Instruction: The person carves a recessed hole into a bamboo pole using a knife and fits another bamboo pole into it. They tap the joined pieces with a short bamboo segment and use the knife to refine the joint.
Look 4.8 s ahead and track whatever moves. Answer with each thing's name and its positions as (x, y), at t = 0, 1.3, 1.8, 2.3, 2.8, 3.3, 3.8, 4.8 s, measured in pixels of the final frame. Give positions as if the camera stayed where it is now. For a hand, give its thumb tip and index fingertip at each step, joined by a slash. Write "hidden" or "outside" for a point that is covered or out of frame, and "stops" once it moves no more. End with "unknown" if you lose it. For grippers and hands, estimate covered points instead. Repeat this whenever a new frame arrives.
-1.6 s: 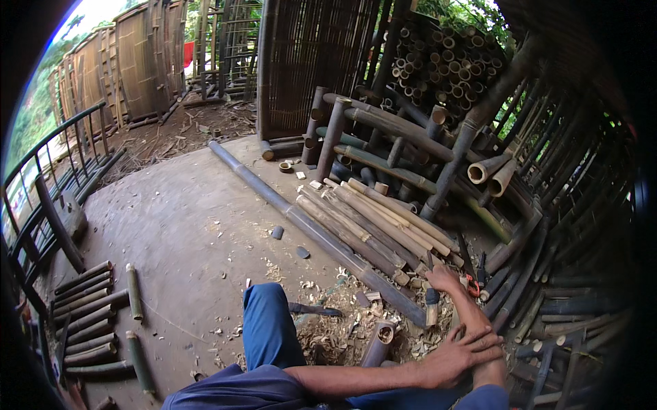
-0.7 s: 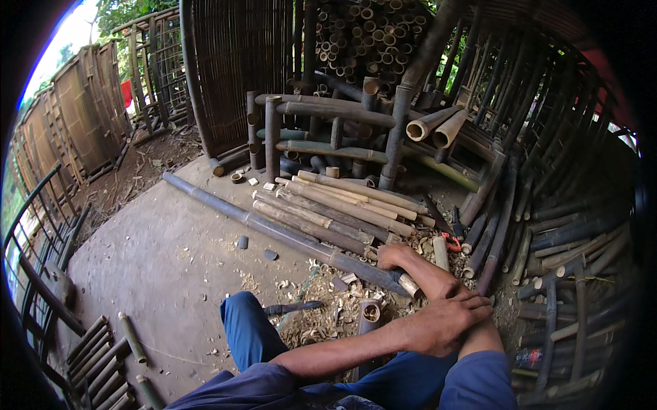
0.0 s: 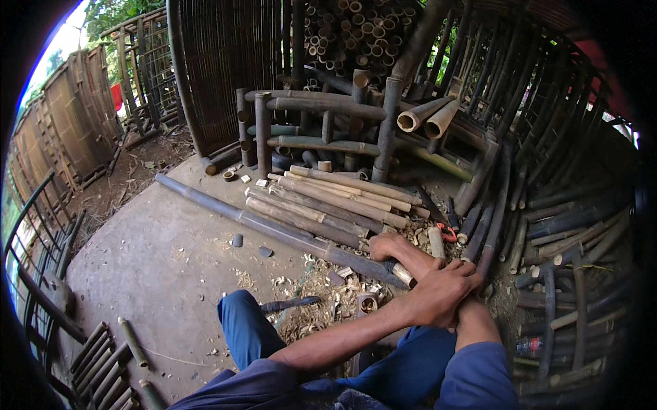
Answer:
carving knife with black-wrapped wooden handle: (392, 265) (392, 266) (391, 273) (393, 309) (340, 342) (352, 299) (346, 300) (336, 320)
left hand: (448, 322)/(475, 286) (447, 324)/(477, 292) (451, 328)/(484, 303) (401, 333)/(389, 310) (342, 355)/(333, 350) (342, 289)/(342, 289) (334, 296)/(334, 294) (330, 326)/(326, 322)
right hand: (377, 257)/(379, 254) (380, 256)/(379, 253) (381, 261)/(381, 259) (392, 282)/(392, 286) (354, 319)/(350, 325) (367, 304)/(362, 302) (364, 303)/(358, 302) (353, 309)/(347, 311)

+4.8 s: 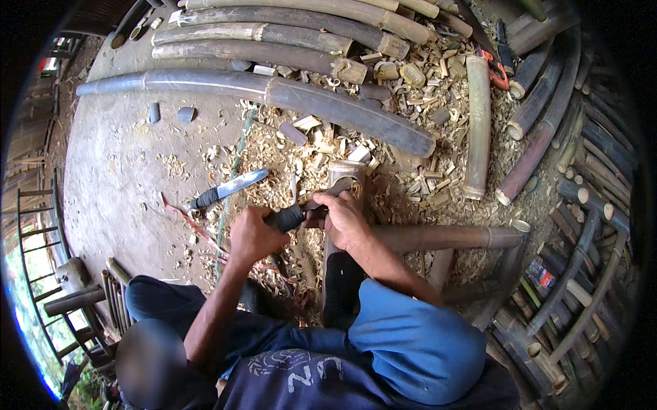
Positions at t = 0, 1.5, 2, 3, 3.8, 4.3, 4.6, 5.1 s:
carving knife with black-wrapped wooden handle: (288, 217) (397, 167) (398, 175) (377, 238) (363, 248) (377, 246) (342, 254) (288, 186)
left hand: (278, 234)/(274, 223) (389, 191)/(383, 132) (393, 186)/(413, 135) (377, 250)/(401, 225) (359, 253)/(383, 238) (368, 254)/(389, 230) (335, 279)/(322, 222) (255, 202)/(259, 189)
right hand: (316, 194)/(309, 194) (382, 165)/(383, 159) (392, 167)/(394, 151) (372, 234)/(376, 220) (363, 235)/(368, 222) (366, 231)/(371, 214) (353, 220)/(338, 225) (319, 194)/(305, 197)

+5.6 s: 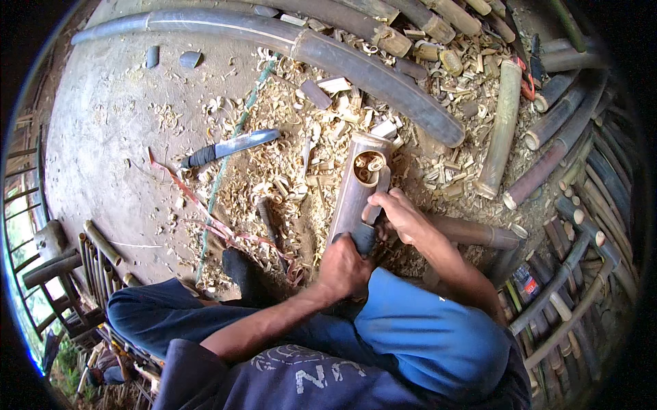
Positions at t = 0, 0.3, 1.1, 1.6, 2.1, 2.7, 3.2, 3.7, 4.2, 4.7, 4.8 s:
carving knife with black-wrapped wooden handle: (363, 238) (323, 190) (343, 236) (342, 154) (302, 173) (304, 181) (343, 181) (425, 189) (433, 153) (439, 170) (446, 162)
left hand: (363, 259)/(349, 250) (292, 197)/(290, 186) (349, 261)/(331, 241) (312, 148)/(315, 142) (281, 187)/(281, 170) (286, 194)/(286, 183) (325, 197)/(317, 191) (423, 205)/(461, 183) (417, 173)/(424, 112) (431, 182)/(461, 151) (426, 170)/(455, 127)
right hand: (369, 198)/(364, 214) (350, 186)/(330, 187) (361, 203)/(354, 214) (369, 157)/(351, 150) (337, 157)/(325, 159) (332, 163)/(322, 166) (359, 174)/(342, 178) (414, 178)/(426, 168) (411, 153)/(412, 146) (424, 160)/(432, 144) (420, 156)/(422, 133)

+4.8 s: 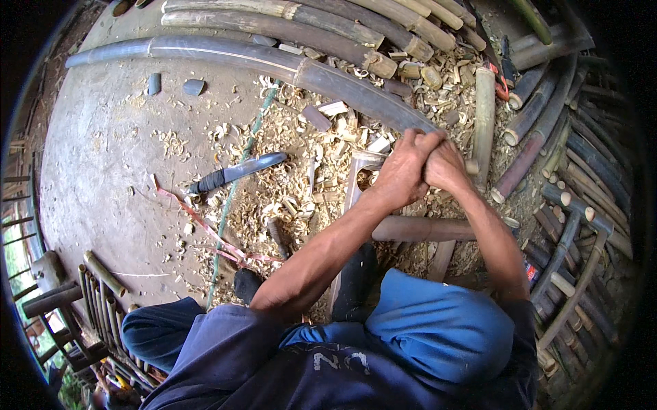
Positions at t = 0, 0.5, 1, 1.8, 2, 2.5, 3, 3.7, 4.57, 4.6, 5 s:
carving knife with black-wrapped wooden handle: (436, 166) (418, 181) (400, 218) (385, 244) (338, 252) (312, 190) (361, 244) (356, 221) (413, 184) (411, 187) (419, 192)
left hand: (420, 175)/(442, 134) (430, 187)/(427, 128) (410, 232)/(432, 199) (376, 261)/(379, 205) (325, 274)/(318, 242) (297, 217)/(289, 206) (369, 264)/(348, 252) (333, 241)/(327, 237) (419, 202)/(447, 159) (418, 206)/(446, 165) (423, 201)/(448, 176)
right hand: (412, 164)/(412, 144) (415, 171)/(411, 158) (399, 218)/(397, 206) (392, 219)/(373, 213) (364, 226)/(351, 227) (340, 180)/(325, 189) (366, 212)/(365, 220) (357, 209)/(345, 204) (413, 183)/(416, 173) (413, 187)/(416, 177) (411, 182)/(416, 173)

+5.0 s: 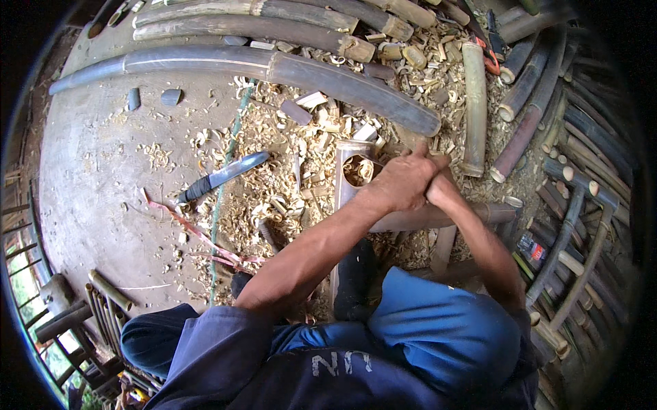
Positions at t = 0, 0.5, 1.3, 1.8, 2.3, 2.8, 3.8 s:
carving knife with black-wrapped wooden handle: (416, 179) (417, 128) (388, 226) (396, 228) (371, 249) (471, 240) (490, 255)
metal chisel: (270, 238) (270, 238) (270, 238) (270, 238) hidden hidden (264, 218)
short pale bamboo segment: (475, 109) (475, 109) (475, 109) (475, 109) (475, 109) (475, 109) (502, 185)
left hand: (419, 189)/(444, 159) (402, 148)/(394, 98) (378, 237)/(410, 216) (388, 238)/(415, 204) (358, 191)/(345, 149) (368, 196)/(354, 157) (268, 205)/(253, 202)
right hand: (407, 169)/(412, 159) (392, 147)/(383, 130) (391, 203)/(394, 194) (380, 189)/(400, 190) (378, 233)/(375, 230) (474, 237)/(481, 244) (488, 246)/(467, 210)

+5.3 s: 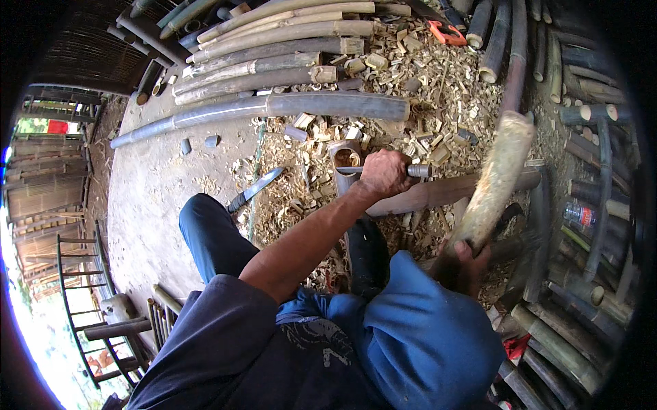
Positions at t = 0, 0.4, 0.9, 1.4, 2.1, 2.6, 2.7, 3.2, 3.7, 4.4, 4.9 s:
metal chisel: (392, 170) (379, 172) (383, 121) (380, 126) (340, 154) (287, 152) (287, 153) (292, 158) (298, 162) (298, 173) hidden
short pale bamboo segment: (488, 200) (476, 174) (462, 172) (442, 151) (434, 150) (338, 104) (324, 102) (306, 143) (309, 130) (317, 118) (310, 151)
left hand: (414, 178)/(402, 171) (407, 179)/(401, 166) (424, 125)/(416, 126) (418, 138)/(399, 141) (367, 146)/(368, 141) (285, 130)/(296, 130) (289, 132)/(296, 132) (300, 138)/(307, 128) (313, 139)/(315, 131) (315, 153)/(327, 149) (327, 153)/(328, 144)
right hand: (456, 245)/(470, 221) (451, 239)/(479, 200) (436, 224)/(457, 194) (432, 182)/(455, 150) (430, 207)/(454, 149) (335, 162)/(328, 76) (318, 159)/(307, 76) (332, 147)/(253, 136) (344, 151)/(273, 116) (339, 146)/(275, 96) (350, 162)/(272, 137)

